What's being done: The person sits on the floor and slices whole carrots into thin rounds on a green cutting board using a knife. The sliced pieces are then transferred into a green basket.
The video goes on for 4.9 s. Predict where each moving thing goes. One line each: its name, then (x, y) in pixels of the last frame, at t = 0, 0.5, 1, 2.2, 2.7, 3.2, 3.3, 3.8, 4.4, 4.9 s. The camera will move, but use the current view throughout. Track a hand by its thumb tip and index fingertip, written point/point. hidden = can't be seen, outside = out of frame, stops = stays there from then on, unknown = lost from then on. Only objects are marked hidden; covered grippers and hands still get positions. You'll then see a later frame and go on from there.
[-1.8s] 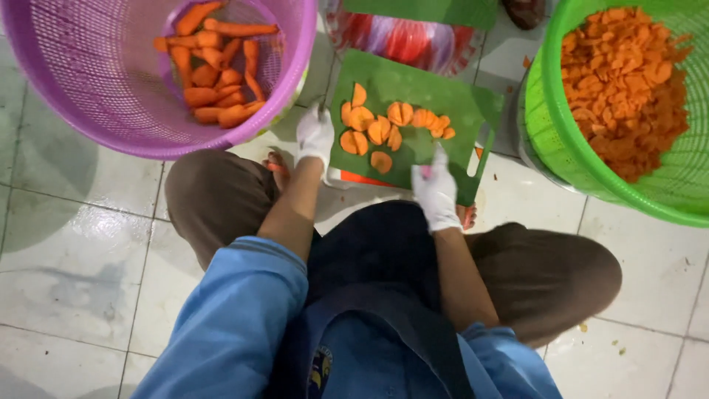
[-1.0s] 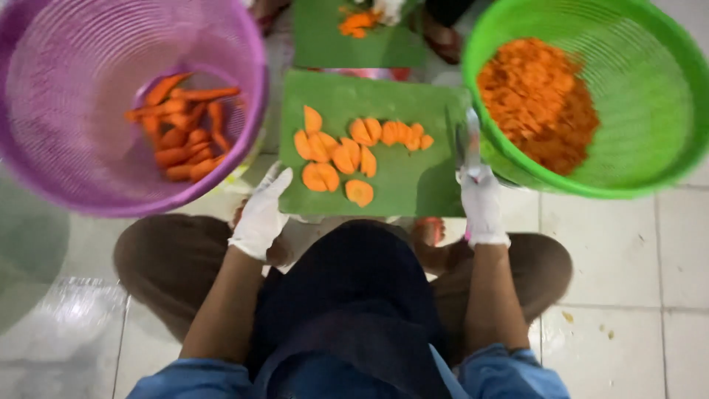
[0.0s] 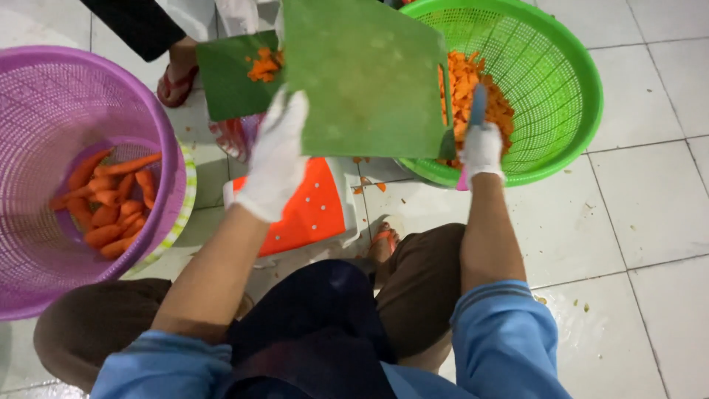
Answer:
green cutting board: (366, 80) (291, 185) (299, 199) stops
knife with pink handle: (474, 127) (431, 112) (330, 138) hidden hidden (374, 146) (367, 146) (301, 196) (317, 231) (318, 233)
whole carrot: (80, 211) (80, 211) (80, 211) (80, 211) (69, 204) (66, 199) (42, 185) (191, 182) (274, 203) (276, 212)
left hand: (293, 121)/(290, 89) (208, 226)/(218, 219) (210, 233)/(201, 220) (110, 223)/(116, 221) (88, 206)/(67, 210) (84, 193)/(70, 190) (61, 179)/(45, 168) (218, 173)/(209, 143) (268, 203)/(254, 199) (273, 223)/(272, 205)
right hand: (481, 129)/(474, 130) (437, 113)/(436, 104) (334, 140)/(329, 141) unknown

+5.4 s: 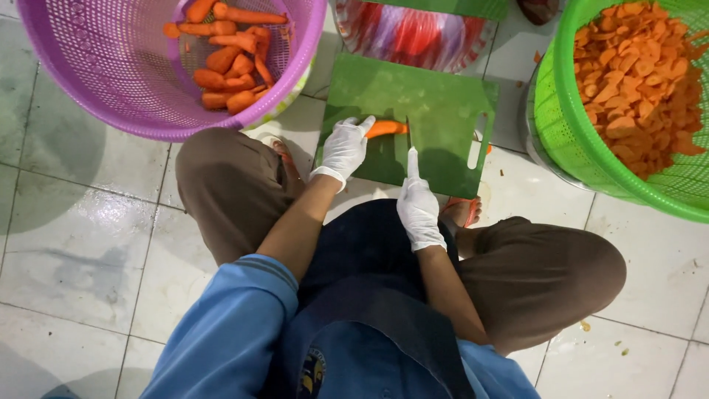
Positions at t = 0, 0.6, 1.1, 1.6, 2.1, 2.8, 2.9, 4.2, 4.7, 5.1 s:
knife with pink handle: (411, 155) (408, 155) (407, 150) (407, 151) (407, 149) (409, 143) (407, 141) (400, 135) stops
right hand: (408, 185)/(416, 150) (409, 192)/(412, 153) (408, 187)/(412, 149) (411, 184)/(413, 147) (407, 179)/(412, 144) (398, 165)/(402, 173) (401, 171)/(407, 152) (397, 163)/(402, 127) (399, 170)/(402, 135) (395, 165)/(401, 129)

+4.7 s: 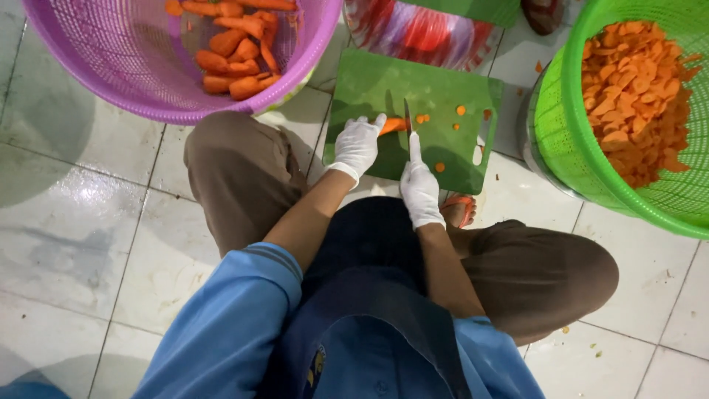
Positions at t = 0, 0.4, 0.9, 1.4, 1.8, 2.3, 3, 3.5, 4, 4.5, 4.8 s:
knife with pink handle: (411, 136) (412, 131) (408, 133) (407, 133) (409, 134) (401, 125) (400, 126) (401, 131) (397, 125) (397, 127) (396, 131)
left hand: (366, 136)/(382, 116) (366, 136)/(382, 117) (366, 136)/(382, 117) (366, 135)/(382, 116) (367, 136)/(382, 117) (367, 137)/(382, 117) (365, 136)/(382, 117) (367, 134)/(382, 116) (366, 135)/(380, 116) (366, 135)/(369, 112) (365, 135)/(367, 117)
right hand: (408, 167)/(413, 132) (405, 162)/(414, 126) (404, 159)/(410, 124) (401, 161)/(407, 133) (403, 161)/(410, 124) (399, 159)/(404, 121) (398, 154)/(400, 119) (397, 162)/(402, 133) (394, 155)/(397, 119) stops

